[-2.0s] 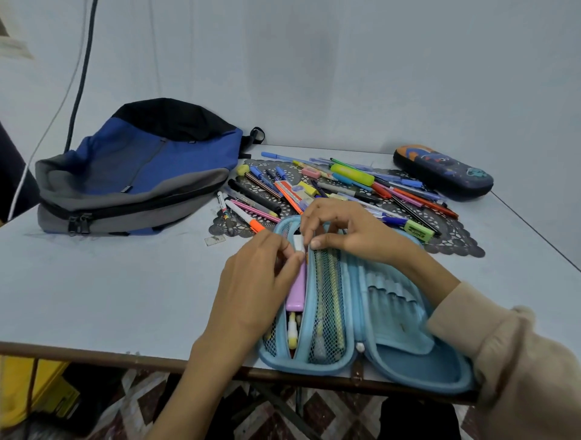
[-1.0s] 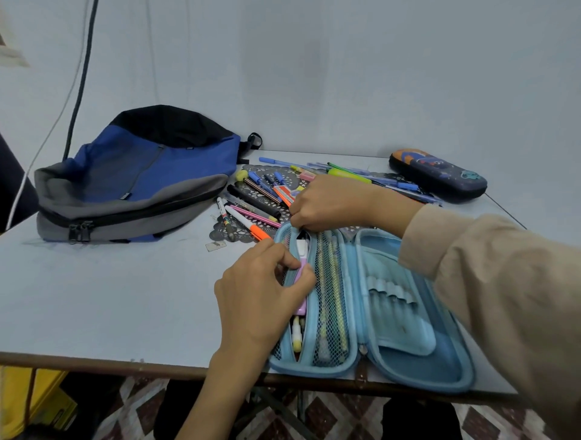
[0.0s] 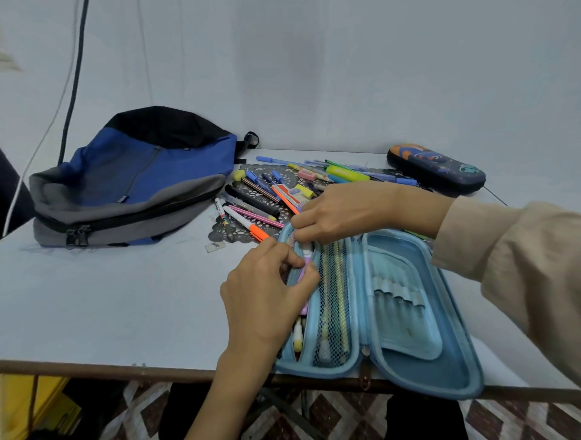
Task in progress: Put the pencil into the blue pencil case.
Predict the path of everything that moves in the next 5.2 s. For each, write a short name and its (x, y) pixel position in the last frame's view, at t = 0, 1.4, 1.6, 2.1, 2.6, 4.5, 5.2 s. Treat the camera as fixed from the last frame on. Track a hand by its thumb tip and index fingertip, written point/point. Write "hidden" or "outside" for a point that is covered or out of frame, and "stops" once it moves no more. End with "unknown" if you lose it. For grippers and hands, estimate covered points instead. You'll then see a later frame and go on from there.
left hand: (311, 263)/(299, 271) (319, 261)/(299, 254) (318, 271)/(301, 263) (315, 268)/(297, 259) (303, 291)/(299, 243) (289, 226)/(307, 224) (289, 227)/(307, 223)
right hand: (315, 226)/(311, 228) (311, 231)/(316, 233) (312, 228)/(311, 235) (307, 242)/(301, 250) (312, 247)/(306, 253) (305, 324)/(307, 331) (295, 308)/(316, 315)

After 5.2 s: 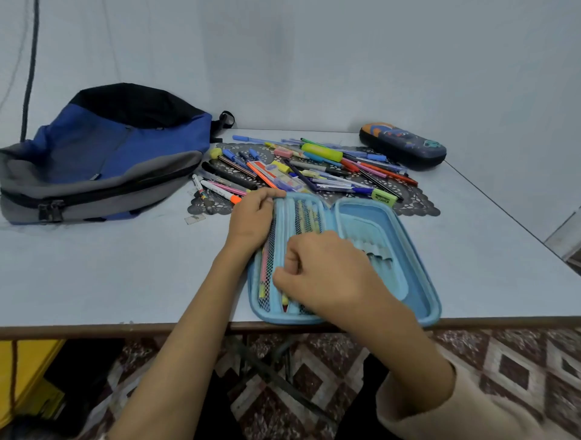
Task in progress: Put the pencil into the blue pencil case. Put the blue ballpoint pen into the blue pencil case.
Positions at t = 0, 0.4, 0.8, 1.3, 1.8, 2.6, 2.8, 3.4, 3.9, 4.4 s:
light blue pencil case: (338, 259) (339, 259) (339, 259) (334, 260) (319, 267) (301, 270) stops
bunch of blue ballpoint pens: hidden hidden hidden hidden hidden (295, 186) (296, 189) (328, 148) (387, 156) (398, 160)
left hand: (266, 198)/(284, 195) (262, 199)/(280, 195) (258, 199)/(278, 194) (274, 193)/(281, 191) (302, 245)/(297, 207) (200, 241)/(207, 210) (199, 242)/(209, 210) (204, 243)/(212, 215) stops
right hand: (273, 262)/(292, 269) (277, 254)/(298, 263) (276, 260)/(295, 274) (332, 245)/(330, 241) (340, 271)/(337, 229) (305, 163)/(314, 179) (291, 188)/(306, 187) (324, 159)/(327, 161) (389, 159)/(390, 162) (402, 162)/(405, 162)

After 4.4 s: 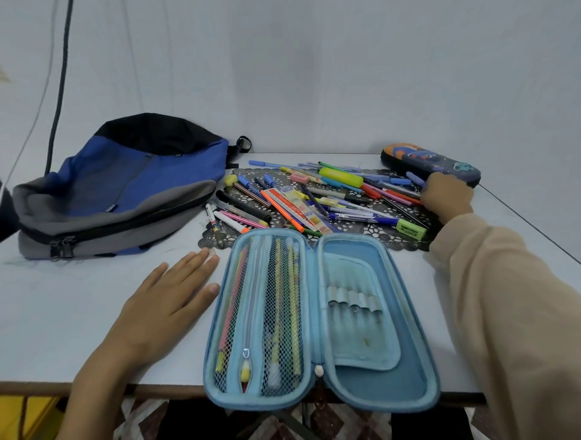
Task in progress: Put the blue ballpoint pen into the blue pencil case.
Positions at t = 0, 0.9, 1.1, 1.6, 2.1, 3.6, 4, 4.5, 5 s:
light blue pencil case: (316, 318) (316, 318) (316, 318) (316, 318) (316, 318) (316, 318) (316, 318) (326, 304) (330, 284)
bunch of blue ballpoint pens: (425, 185) (397, 166) (394, 161) (357, 195) (360, 154) (306, 149) (337, 156) (349, 213) (363, 191)
right hand: (430, 187)/(433, 187) (386, 154)/(385, 171) (378, 159)/(383, 168) (352, 198)/(367, 201) (343, 161)/(355, 163) (300, 149)/(304, 152) (314, 176)/(321, 175) (336, 238)/(356, 223) (339, 187)/(345, 199)

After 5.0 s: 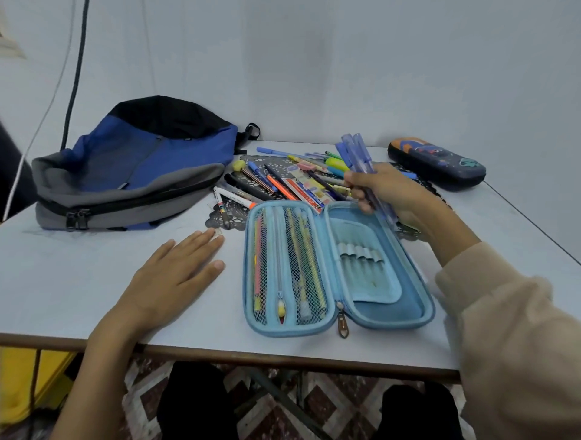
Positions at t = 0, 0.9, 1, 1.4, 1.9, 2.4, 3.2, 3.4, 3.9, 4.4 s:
bunch of blue ballpoint pens: (367, 180) (365, 183) (362, 170) (269, 143) (265, 174) (274, 158) (314, 138) (330, 147) (342, 172) (331, 172)
left hand: (218, 264)/(228, 234) (218, 263)/(226, 234) (217, 262)/(226, 233) (216, 260)/(225, 232) (216, 261)/(226, 232) (216, 261)/(225, 232) (266, 190)/(285, 178) (302, 188)/(325, 172) (327, 198)/(341, 181) (317, 211)/(331, 200)
right hand: (344, 174)/(349, 187) (338, 171)/(353, 192) (331, 161)/(346, 178) (262, 161)/(268, 158) (274, 174)/(276, 169) (273, 166)/(281, 169) (284, 128)/(295, 146) (296, 146)/(300, 148) (314, 167)/(303, 160) (301, 161)/(291, 155)

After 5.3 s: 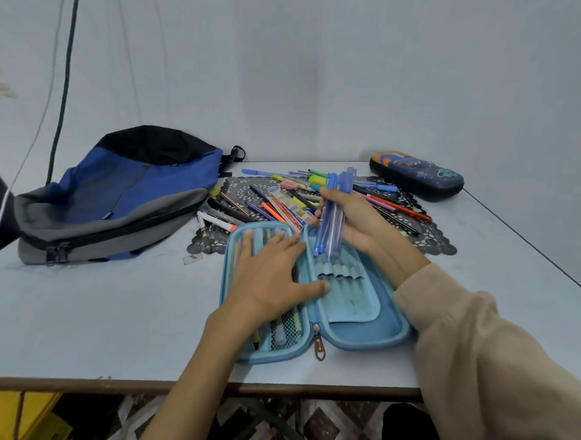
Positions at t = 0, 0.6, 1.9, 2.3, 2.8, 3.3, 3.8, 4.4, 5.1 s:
light blue pencil case: (313, 290) (304, 288) stops
bunch of blue ballpoint pens: (333, 216) (334, 230) (334, 240) (332, 244) (330, 249) (331, 246) (331, 252) (332, 268) (333, 273)
left hand: (334, 279)/(308, 234) (323, 282)/(311, 236) (317, 276)/(325, 239) (318, 278)/(332, 246) (318, 277)/(330, 248) (316, 278)/(330, 248) (317, 279)/(330, 246) (320, 279)/(309, 223) (313, 269)/(311, 233)
right hand: (316, 191)/(320, 196) (305, 217)/(322, 198) (322, 201)/(343, 207) (310, 216)/(323, 204) (327, 215)/(328, 213) (357, 191)/(349, 187) (326, 197)/(323, 212) (311, 211)/(307, 205) (314, 225)/(307, 227)

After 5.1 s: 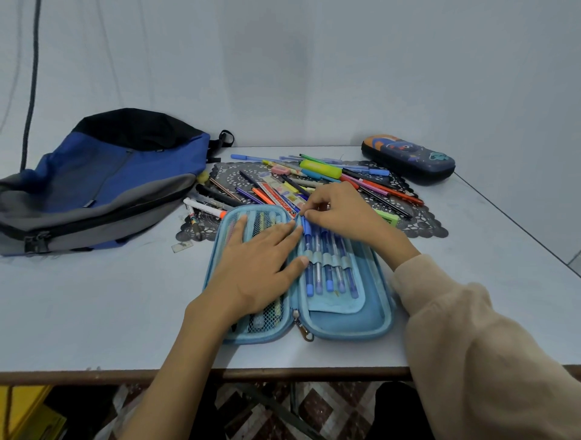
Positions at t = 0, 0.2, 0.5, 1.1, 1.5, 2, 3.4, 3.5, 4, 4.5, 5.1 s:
bunch of blue ballpoint pens: (327, 257) (327, 258) (327, 258) (328, 260) (328, 262) (316, 247) (298, 243) stops
small translucent patterned ruler: (286, 191) (286, 191) (286, 191) (286, 191) (286, 191) (286, 191) (291, 164) (311, 150) (320, 285) (321, 298) (321, 298)
left hand: (307, 253)/(304, 218) (309, 254)/(305, 218) (308, 255)/(306, 218) (309, 253)/(305, 218) (307, 253)/(305, 217) (304, 229)/(295, 186) (291, 233)/(300, 184) (292, 234)/(300, 185) (298, 234)/(305, 184) (320, 235)/(319, 183) (360, 251)/(346, 211)
right hand: (307, 209)/(300, 212) (305, 209)/(300, 213) (317, 213)/(315, 222) (324, 211)/(323, 220) (300, 207)/(326, 224) (325, 195)/(311, 183) (305, 178)/(306, 177) (313, 164)/(316, 153) (320, 272)/(309, 242) (340, 222)/(335, 210) (374, 192)/(374, 192)

